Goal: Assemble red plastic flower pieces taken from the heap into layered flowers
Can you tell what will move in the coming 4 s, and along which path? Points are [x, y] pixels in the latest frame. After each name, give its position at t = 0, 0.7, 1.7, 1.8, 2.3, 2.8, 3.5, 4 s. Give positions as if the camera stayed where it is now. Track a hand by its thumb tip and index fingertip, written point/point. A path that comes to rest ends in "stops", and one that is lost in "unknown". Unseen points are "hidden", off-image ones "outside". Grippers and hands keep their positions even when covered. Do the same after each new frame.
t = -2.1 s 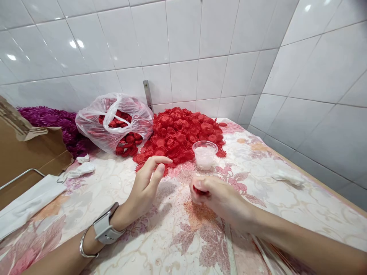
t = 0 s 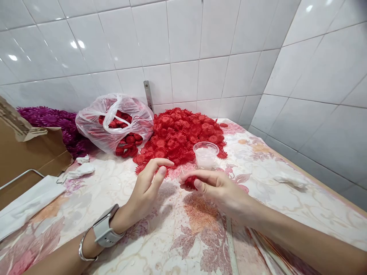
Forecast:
red plastic flower: [191, 183] [182, 183] [177, 181] [177, 180] [176, 180] [173, 179] [188, 178] [193, 183]
left hand: [164, 167]/[173, 167] [180, 176]/[192, 178] [174, 175]/[182, 173] [174, 175]/[184, 174] [173, 174]/[184, 173] [169, 169]/[181, 171] [150, 155]/[161, 162] [152, 156]/[163, 162]
right hand: [191, 182]/[181, 182] [188, 178]/[178, 170] [183, 157]/[178, 163] [177, 169]/[170, 176] [177, 173]/[167, 180] [177, 176]/[174, 185] [186, 185]/[177, 169] [190, 181]/[185, 181]

